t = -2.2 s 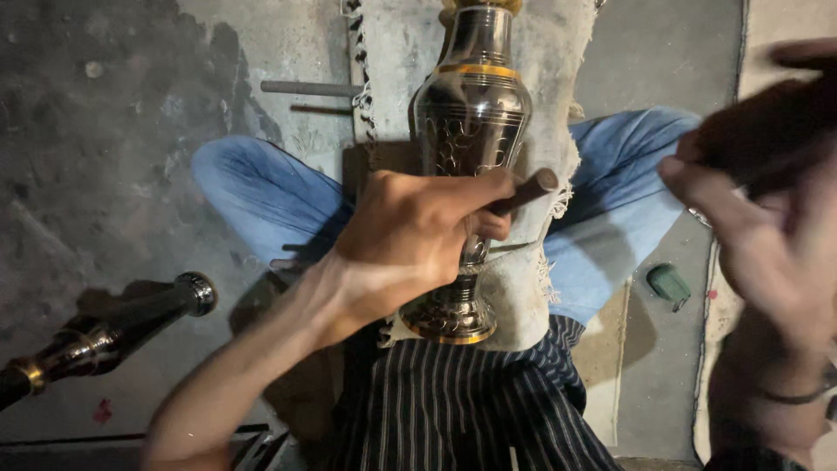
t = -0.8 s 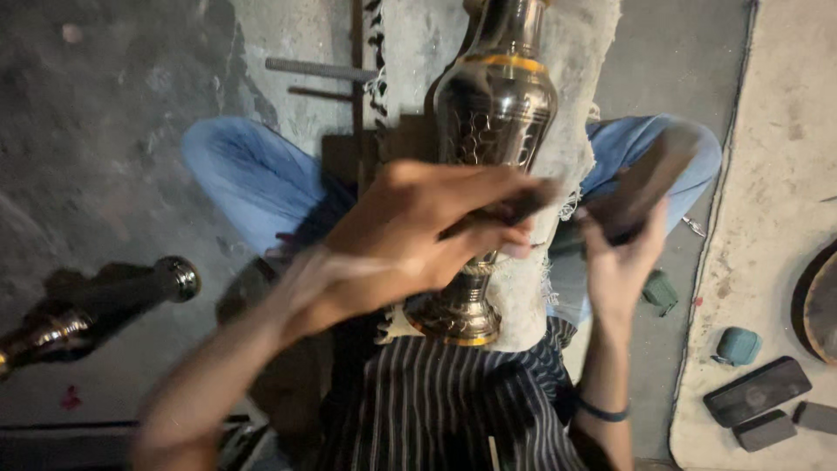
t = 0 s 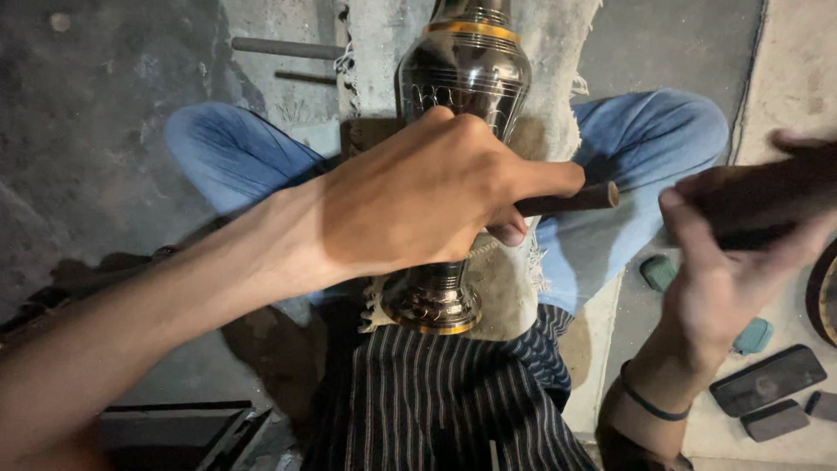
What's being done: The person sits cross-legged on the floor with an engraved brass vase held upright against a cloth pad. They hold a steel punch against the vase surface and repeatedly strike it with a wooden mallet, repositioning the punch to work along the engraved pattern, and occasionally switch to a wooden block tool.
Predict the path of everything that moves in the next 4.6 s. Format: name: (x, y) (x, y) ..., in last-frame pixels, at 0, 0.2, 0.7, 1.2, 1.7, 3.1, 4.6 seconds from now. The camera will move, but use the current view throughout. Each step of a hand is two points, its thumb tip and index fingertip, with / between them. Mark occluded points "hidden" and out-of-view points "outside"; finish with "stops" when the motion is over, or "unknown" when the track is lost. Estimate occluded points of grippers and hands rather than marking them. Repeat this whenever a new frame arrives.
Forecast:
steel punch: (565, 200) (572, 212) (578, 248) (562, 269) (557, 268) (531, 195) hidden
wooden block mallet: (765, 199) (728, 202) (717, 271) (650, 311) (716, 289) (802, 152) (427, 208)
left hand: (504, 183)/(584, 165) (519, 189)/(593, 178) (527, 241)/(601, 236) (510, 255)/(595, 270) (504, 256)/(582, 269) (486, 196)/(530, 182) (425, 269)/(433, 257)
right hand: (665, 208)/(758, 152) (648, 209)/(761, 151) (594, 255)/(672, 230) (602, 261)/(676, 265) (606, 273)/(678, 254) (690, 194)/(771, 102) (553, 113)/(430, 112)

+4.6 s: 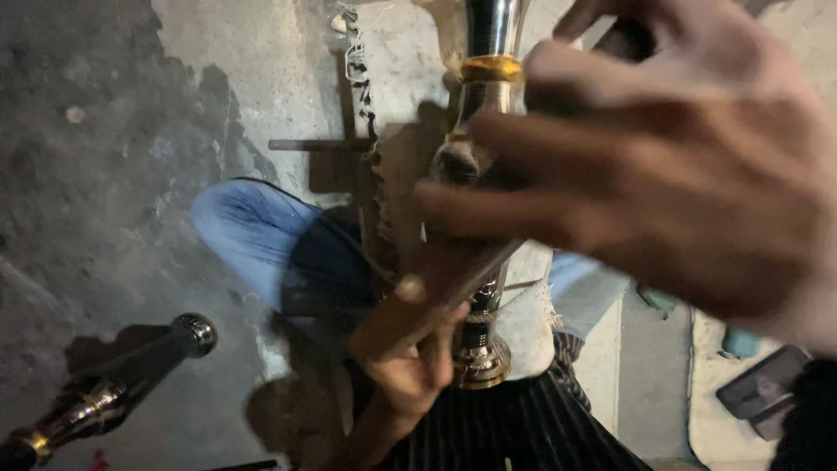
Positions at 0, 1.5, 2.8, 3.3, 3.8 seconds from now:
steel punch: hidden hidden (558, 246) (545, 249) (525, 238)
wooden block mallet: (451, 268) (418, 253) (825, 223) (836, 210) (673, 192)
left hand: (443, 313)/(450, 302) (479, 261)/(474, 252) (518, 238)/(564, 231) (511, 251)/(538, 245) (485, 240)/(520, 226)
right hand: (552, 178)/(447, 186) (498, 158)/(385, 152) (744, 226)/outside (697, 211)/(778, 149) (672, 205)/(710, 130)

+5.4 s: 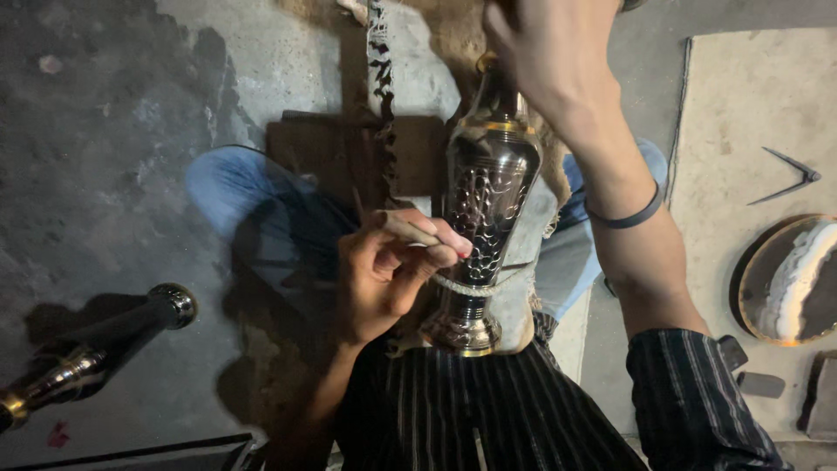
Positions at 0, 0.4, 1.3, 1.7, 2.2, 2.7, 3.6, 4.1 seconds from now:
steel punch: (413, 233) (452, 231) (503, 225) (491, 229) (552, 226) (569, 262) (544, 260) (534, 236)
wooden block mallet: hidden hidden (568, 174) (529, 184) (671, 145) (669, 256) (640, 277) (826, 252)
left hand: (449, 255)/(435, 238) (464, 238)/(465, 238) (488, 233)/(502, 227) (482, 234)/(487, 234) (520, 241)/(549, 223) (528, 249)/(589, 250) (511, 254)/(574, 253) (499, 239)/(540, 225)

